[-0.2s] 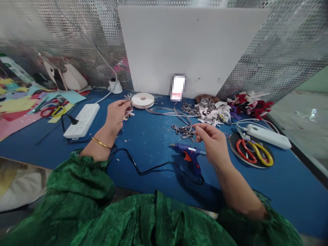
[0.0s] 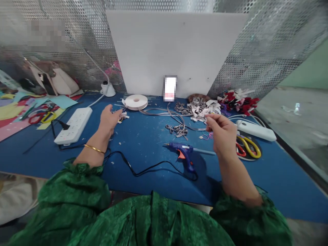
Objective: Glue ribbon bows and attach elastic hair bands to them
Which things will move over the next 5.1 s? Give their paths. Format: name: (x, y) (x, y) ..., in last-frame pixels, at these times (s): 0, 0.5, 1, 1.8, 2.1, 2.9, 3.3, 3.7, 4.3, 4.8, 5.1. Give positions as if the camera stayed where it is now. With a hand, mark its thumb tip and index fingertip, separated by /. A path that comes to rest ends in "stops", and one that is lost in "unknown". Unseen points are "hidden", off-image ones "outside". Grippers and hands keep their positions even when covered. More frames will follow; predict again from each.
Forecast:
grey ribbon bow: hidden hidden hidden (181, 133) (180, 132) (171, 137) (167, 141) (171, 144) (168, 140) (167, 140) (170, 138)
left hand: (125, 111)/(121, 107) (170, 140)/(172, 137) (166, 146)/(167, 145) (174, 159)/(176, 162) (175, 159)/(176, 163) (168, 141)/(167, 137) (168, 142)/(166, 143) (172, 146)/(172, 147) (167, 140)/(166, 143) (166, 140)/(165, 142) (170, 137)/(169, 139)
right hand: (208, 117)/(206, 117) (216, 125)/(214, 126) (205, 128)/(202, 128) (189, 133)/(189, 135) (186, 133)/(184, 133) (171, 140)/(173, 142) (169, 140)/(169, 139) (169, 138)/(172, 141) (175, 137)/(178, 139) (185, 158)/(190, 159) (183, 158)/(189, 158)

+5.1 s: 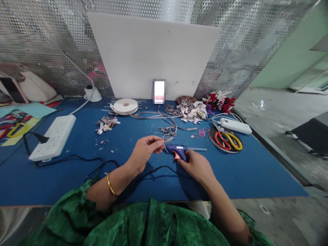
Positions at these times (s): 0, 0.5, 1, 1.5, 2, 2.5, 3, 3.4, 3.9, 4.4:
grey ribbon bow: (166, 141) (150, 128) (162, 139) (171, 154) (172, 153) (166, 144) stops
blue hot glue gun: (178, 151) (196, 146) (192, 144) (185, 145) (188, 144) (192, 164) (189, 166) stops
left hand: (166, 141)/(165, 143) (151, 127)/(150, 130) (160, 139)/(160, 142) (171, 151)/(170, 155) (171, 150)/(171, 153) (164, 142)/(165, 145) stops
right hand: (179, 159)/(184, 159) (191, 157)/(192, 154) (191, 148)/(187, 147) (173, 149)/(176, 150) (176, 147)/(178, 149) (182, 170)/(180, 164) (178, 170)/(178, 168) (178, 170)/(179, 170) (178, 168)/(181, 170) (178, 167)/(181, 170)

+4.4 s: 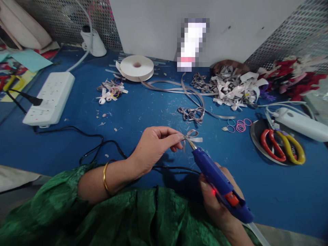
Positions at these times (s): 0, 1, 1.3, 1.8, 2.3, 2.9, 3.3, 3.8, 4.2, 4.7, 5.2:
grey ribbon bow: (187, 137) (187, 137) (187, 137) (185, 135) (184, 133) (183, 129) (224, 130) (198, 131) (199, 133) (197, 134) (197, 136)
blue hot glue gun: (219, 180) (221, 180) (216, 179) (222, 181) (243, 168) (205, 149) (198, 153) stops
teal elastic hair band: (231, 123) (231, 123) (231, 123) (231, 123) (231, 123) (231, 123) (231, 123) (229, 117) (243, 112) (236, 130) (199, 146)
left hand: (186, 135)/(185, 142) (184, 135)/(183, 143) (184, 135)/(183, 143) (181, 133)/(180, 141) (182, 131)/(180, 138) (182, 126)/(179, 132) (220, 126)/(212, 133) (195, 129)/(192, 135) (196, 131)/(193, 139) stops
right hand: (201, 178)/(204, 182) (200, 178)/(202, 175) (197, 176)/(200, 174) (201, 179)/(201, 176) (230, 166)/(217, 162) (201, 160)/(195, 146) (258, 130)/(251, 128) (227, 118)/(232, 115) (245, 113)/(243, 106) (244, 127)/(239, 125) (206, 147)/(205, 145)

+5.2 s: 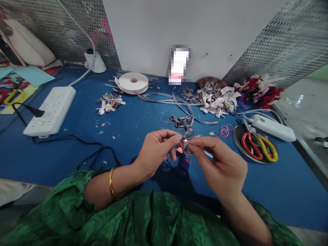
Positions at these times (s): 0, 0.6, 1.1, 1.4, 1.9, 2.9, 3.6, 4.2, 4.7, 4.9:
grey ribbon bow: (184, 139) (182, 138) (182, 140) (183, 140) (186, 142) stops
small grey ribbon piece: (212, 134) (212, 134) (212, 134) (212, 134) (212, 134) (212, 134) (211, 133) (211, 133) (212, 125) (205, 134)
left hand: (182, 136)/(183, 141) (182, 134)/(180, 142) (181, 136)/(180, 143) (182, 137)/(180, 144) (186, 139)/(186, 144) (188, 144)/(188, 147) (187, 141)/(185, 148) stops
right hand: (192, 147)/(190, 145) (185, 145)/(184, 146) (185, 145)/(185, 147) (188, 147)/(186, 147) (192, 143)/(192, 146) (194, 143)/(193, 146) (209, 132)/(206, 132) (212, 132)/(213, 132) (213, 127)/(213, 126) (207, 136)/(209, 131)

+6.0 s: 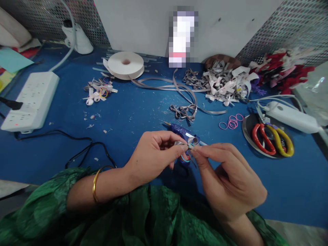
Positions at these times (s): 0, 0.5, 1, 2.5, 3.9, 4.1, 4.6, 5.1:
small grey ribbon piece: (191, 147) (195, 147) (199, 147) (192, 149) (195, 150) (196, 150) (193, 148) (197, 148)
right hand: (197, 153)/(197, 151) (198, 152)/(201, 150) (202, 149)/(205, 148) (193, 156)/(197, 154) (196, 153)/(199, 155) (200, 152)/(204, 152) (195, 155)/(197, 153) (200, 153)/(203, 151)

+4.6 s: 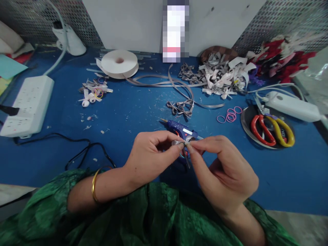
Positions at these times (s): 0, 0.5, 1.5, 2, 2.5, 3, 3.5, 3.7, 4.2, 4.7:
grey ribbon bow: (185, 143) (186, 144) (186, 143) (186, 142) (185, 143) (184, 142) (185, 142) (185, 140) (181, 134) (182, 134)
teal elastic hair band: (184, 150) (186, 151) (185, 151) (186, 151) (185, 150) (184, 150) (185, 149) (186, 147) (182, 141) (182, 142)
small grey ribbon piece: (187, 143) (190, 143) (190, 144) (191, 144) (193, 144) (187, 144) (190, 144) (198, 143) (193, 141) (189, 142)
left hand: (183, 145)/(188, 145) (184, 145)/(188, 144) (183, 145)/(185, 142) (183, 144)/(185, 142) (184, 145)/(186, 143) (182, 144)/(186, 142) (183, 143)/(186, 142) (184, 143)/(185, 141) (182, 135)/(181, 136) (184, 136)/(182, 134)
right hand: (190, 150)/(191, 148) (195, 147)/(197, 146) (192, 151)/(196, 149) (195, 149)/(199, 148) (197, 147)/(200, 143) (190, 151)/(191, 148) (193, 148)/(195, 146) (200, 144)/(203, 138) (198, 144)/(195, 143) (195, 144)/(193, 144)

